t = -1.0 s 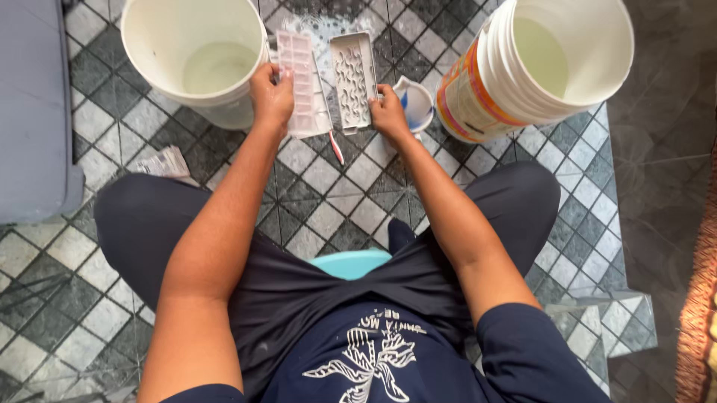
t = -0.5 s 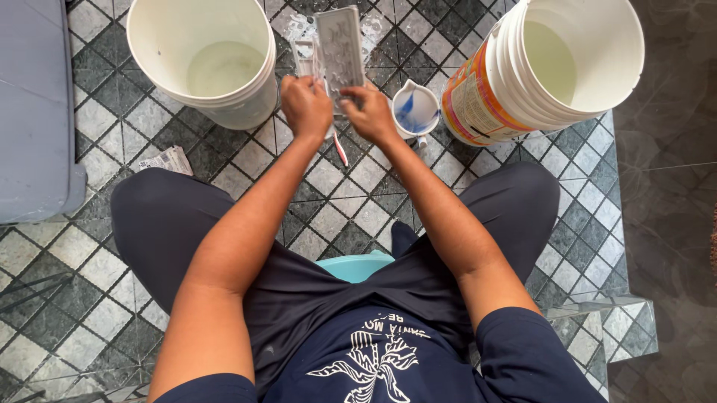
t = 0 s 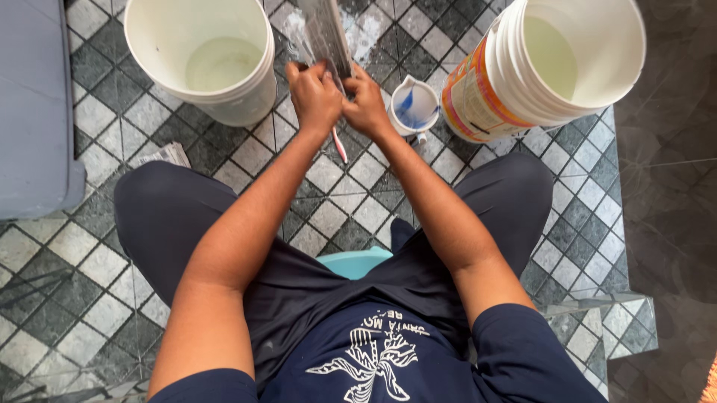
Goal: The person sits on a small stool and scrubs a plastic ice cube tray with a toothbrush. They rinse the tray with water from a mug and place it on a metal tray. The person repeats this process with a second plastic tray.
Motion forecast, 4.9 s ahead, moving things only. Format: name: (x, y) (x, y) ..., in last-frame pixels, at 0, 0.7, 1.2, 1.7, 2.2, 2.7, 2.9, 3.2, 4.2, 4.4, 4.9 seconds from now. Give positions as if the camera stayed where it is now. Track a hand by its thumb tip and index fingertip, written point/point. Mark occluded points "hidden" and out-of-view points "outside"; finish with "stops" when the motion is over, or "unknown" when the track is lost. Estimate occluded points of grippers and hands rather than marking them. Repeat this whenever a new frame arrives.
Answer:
translucent pink ice cube tray: (310, 47) (340, 52) (346, 49) (326, 50) (327, 48) (324, 49) (314, 47) (316, 50) (327, 46) (337, 48) (312, 47)
gray ridged plastic tray: (328, 43) (322, 63) (317, 60) (321, 66) (320, 58) (318, 59) (310, 56) (311, 59) (316, 55) stops
left hand: (327, 67)/(324, 64) (310, 53)/(307, 84) (311, 57)/(308, 81) (319, 64)/(313, 91) (311, 57)/(313, 86) (311, 62)/(313, 89) (300, 55)/(305, 82) (301, 56)/(307, 83) (312, 61)/(314, 88) stops
right hand: (336, 83)/(342, 81) (359, 68)/(348, 73) (364, 56)/(351, 60) (347, 75)/(353, 71) (339, 75)/(355, 37) (335, 83)/(354, 53) (345, 72)/(348, 50) (339, 76)/(351, 54) (341, 67)/(349, 58) (347, 67)/(345, 57) (336, 78)/(322, 61)

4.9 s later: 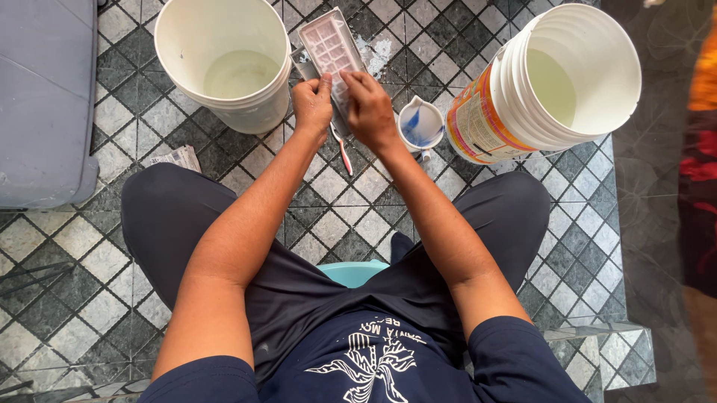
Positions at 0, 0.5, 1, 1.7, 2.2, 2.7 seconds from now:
left hand: (329, 73)/(331, 98) (327, 70)/(329, 94) (336, 83)/(337, 84) (336, 77)/(338, 74) (329, 70)/(336, 74) (323, 64)/(336, 67)
right hand: (352, 92)/(340, 75) (362, 97)/(364, 78) (361, 100)/(362, 77) (362, 94)/(362, 70) (367, 102)/(369, 59) (356, 90)/(362, 49)

